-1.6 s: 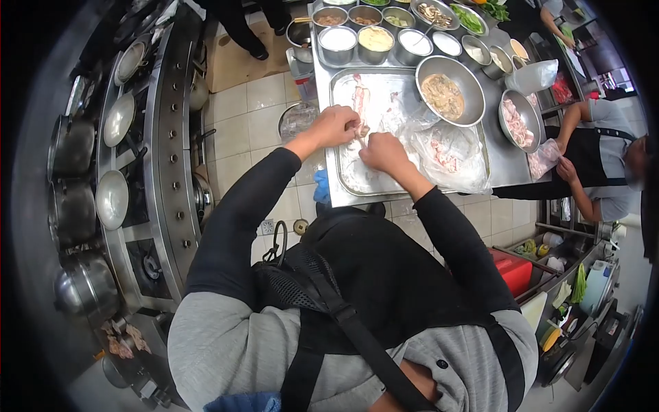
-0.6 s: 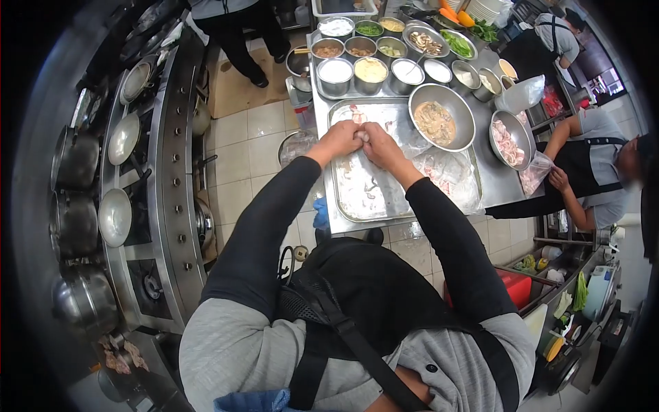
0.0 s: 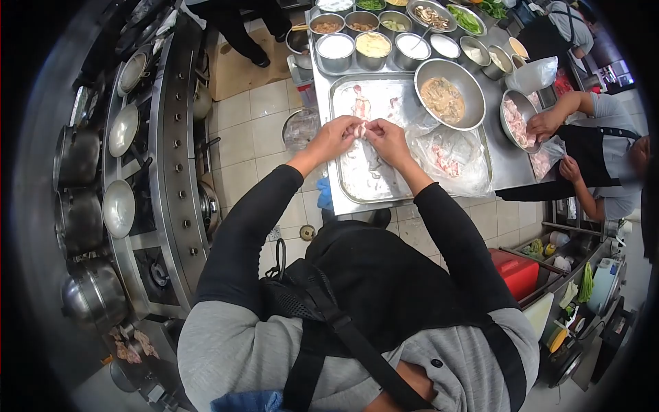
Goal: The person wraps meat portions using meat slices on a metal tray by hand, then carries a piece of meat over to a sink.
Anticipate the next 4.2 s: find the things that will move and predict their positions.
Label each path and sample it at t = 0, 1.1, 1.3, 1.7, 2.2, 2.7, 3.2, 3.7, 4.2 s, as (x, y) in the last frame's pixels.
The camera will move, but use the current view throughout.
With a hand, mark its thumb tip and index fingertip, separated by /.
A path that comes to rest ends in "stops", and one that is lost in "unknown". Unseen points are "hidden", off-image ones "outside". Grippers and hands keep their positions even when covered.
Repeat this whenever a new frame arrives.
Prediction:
meat portion wrapped in a meat slice: (361, 129) (363, 129) (360, 132) (364, 158) (366, 146) (362, 154) (361, 138) (350, 138) (399, 168)
left hand: (354, 135)/(361, 122) (355, 133)/(363, 124) (359, 136)/(364, 128) (364, 166)/(367, 155) (364, 154)/(368, 139) (357, 163)/(359, 148) (355, 145)/(361, 128) (353, 120)/(360, 123) (387, 137)/(397, 159)
right hand: (365, 131)/(366, 128) (366, 141)/(364, 125) (367, 145)/(365, 128) (371, 170)/(370, 155) (372, 141)/(371, 133) (367, 163)/(365, 148) (362, 144)/(363, 132) (394, 116)/(388, 120) (400, 144)/(389, 146)

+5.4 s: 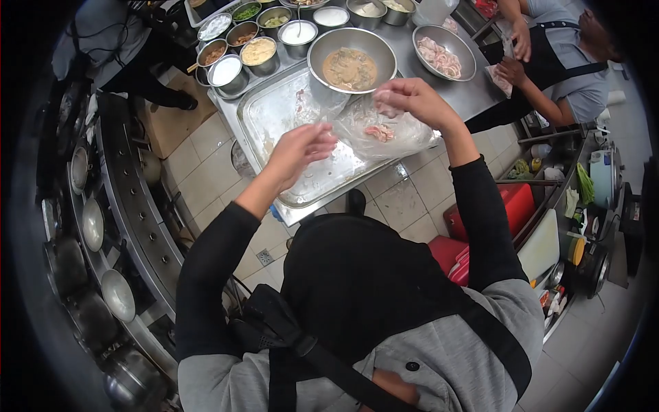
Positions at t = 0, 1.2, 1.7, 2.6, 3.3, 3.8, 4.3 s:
clear plastic bag: (383, 130) (352, 135) (319, 140) (381, 142) (374, 135) (219, 229) (155, 285)
pink and white meat scraps: (379, 133) (311, 150) (300, 148) hidden (274, 171) (226, 310) (242, 375)
left hand: (318, 125)/(330, 129) (328, 132)/(312, 116) (311, 150)/(308, 153) (290, 132)/(288, 131) (270, 154)/(275, 151) (220, 301)/(222, 302) (242, 370)/(243, 372)
right hand: (383, 99)/(376, 99) (381, 133)/(377, 119) (321, 161)/(315, 139) (382, 161)/(390, 152) (377, 152)/(371, 137) (242, 231)/(230, 221) (166, 276)/(162, 273)

